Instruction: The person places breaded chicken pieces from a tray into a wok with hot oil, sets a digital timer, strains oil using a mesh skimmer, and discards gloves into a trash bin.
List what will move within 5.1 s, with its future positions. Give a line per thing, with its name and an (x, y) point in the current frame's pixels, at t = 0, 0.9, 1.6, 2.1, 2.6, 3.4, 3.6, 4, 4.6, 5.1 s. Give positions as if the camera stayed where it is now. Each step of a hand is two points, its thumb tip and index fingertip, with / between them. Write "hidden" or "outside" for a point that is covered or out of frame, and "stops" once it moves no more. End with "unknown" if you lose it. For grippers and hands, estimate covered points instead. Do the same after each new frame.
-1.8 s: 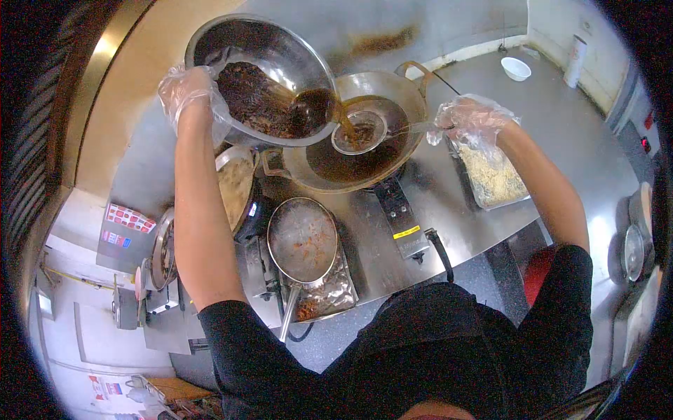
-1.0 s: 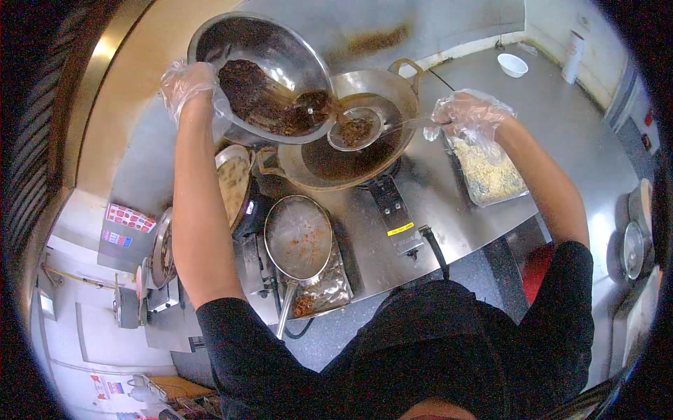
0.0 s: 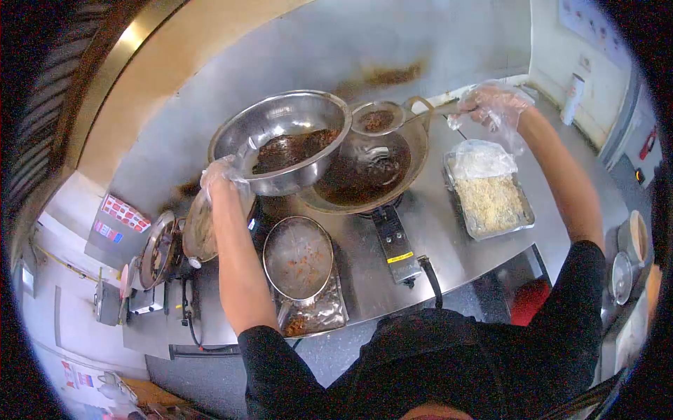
large stainless steel bowl: (281, 142) (291, 159) (185, 262) (169, 338) (210, 321) (201, 317) stops
small mesh skimmer: (377, 119) (286, 141) (147, 287) (147, 330) (171, 331) (168, 324) (145, 287) (189, 200) (200, 244) (198, 224)
left hand: (232, 159)/(228, 160) (235, 190)/(233, 190) (148, 314)/(151, 311) (151, 363)/(152, 361) (194, 345)/(194, 343) (188, 352)/(200, 348) (198, 362)/(210, 360) (231, 388)/(240, 385) (268, 390)/(271, 392) (288, 400)/(285, 400)
right hand: (465, 111)/(461, 113) (414, 135)/(405, 127) (232, 252)/(192, 263) (193, 337)/(195, 333) (199, 347)/(204, 347) (199, 336)/(200, 341) (178, 301)/(182, 306) (206, 200)/(209, 193) (214, 227)/(219, 225) (218, 216)/(224, 211)

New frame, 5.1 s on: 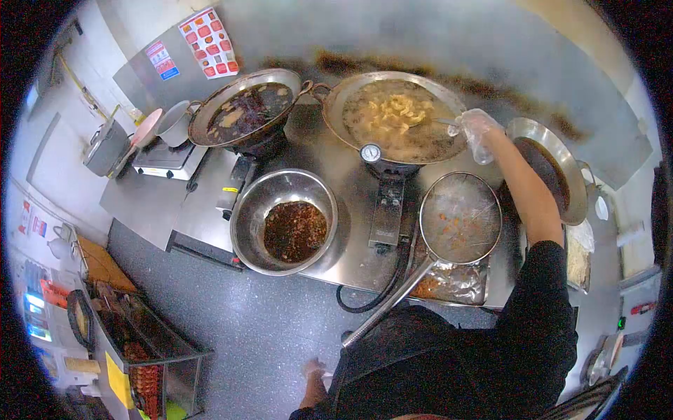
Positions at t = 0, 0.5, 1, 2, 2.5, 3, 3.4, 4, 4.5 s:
large stainless steel bowl: (284, 222) (284, 222) (284, 222) (280, 226) (284, 227) (230, 244) (184, 227) (183, 220) (185, 213)
small mesh skimmer: (402, 113) (424, 110) (432, 109) (277, 217) (270, 232) (231, 245) (187, 234) (186, 227) (188, 225)
left hand: (323, 362)/(316, 359) (320, 359)/(317, 354) (310, 360)/(308, 357) (240, 267)/(248, 267) (245, 244)/(248, 243) (181, 252)/(188, 249) (155, 245)/(158, 243) (158, 243)/(162, 241) (164, 270)/(170, 271)
right hand: (457, 129)/(460, 128) (474, 122)/(473, 118) (505, 165)/(504, 159) (322, 256)/(321, 264) (305, 265)/(312, 269) (414, 315)/(413, 315) (428, 299)/(425, 298) (454, 286)/(453, 285) (442, 288)/(445, 283)

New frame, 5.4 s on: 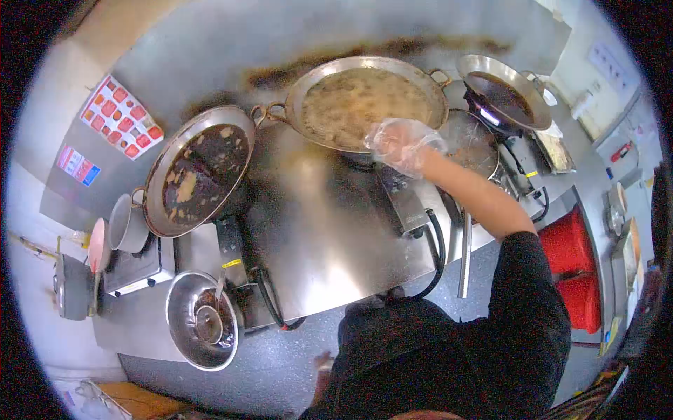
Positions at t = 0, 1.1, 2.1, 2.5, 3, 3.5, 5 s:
dial probe thermometer: (370, 140) (370, 146) (513, 119) (530, 125) (530, 123) (530, 123) hidden
left hand: (334, 355)/(327, 348) (314, 347)/(311, 343) (323, 347)/(316, 340) (365, 371)/(357, 367) (378, 339)/(374, 338) (551, 367)/(550, 356) unknown
right hand: (379, 145)/(379, 144) (374, 153)/(369, 144) (520, 123)/(521, 118) (535, 120)/(533, 116) (577, 156)/(571, 148) (559, 342)/(556, 342) unknown

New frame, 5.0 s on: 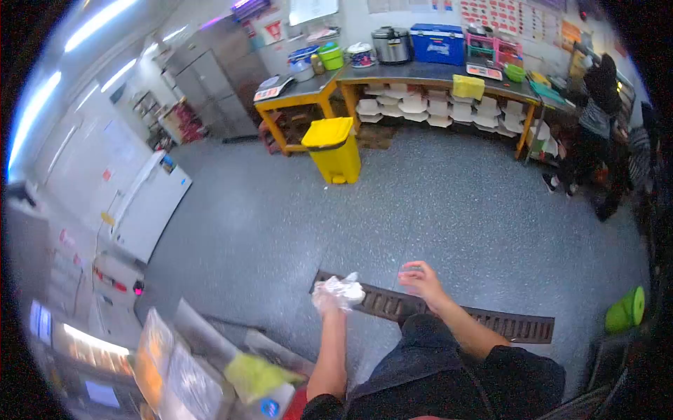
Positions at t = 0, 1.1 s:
crumpled clear plastic gloves: (344, 291) (291, 130)
left hand: (322, 280)/(333, 275) (281, 125)/(284, 127)
right hand: (399, 283)/(400, 270) (296, 130)/(293, 132)

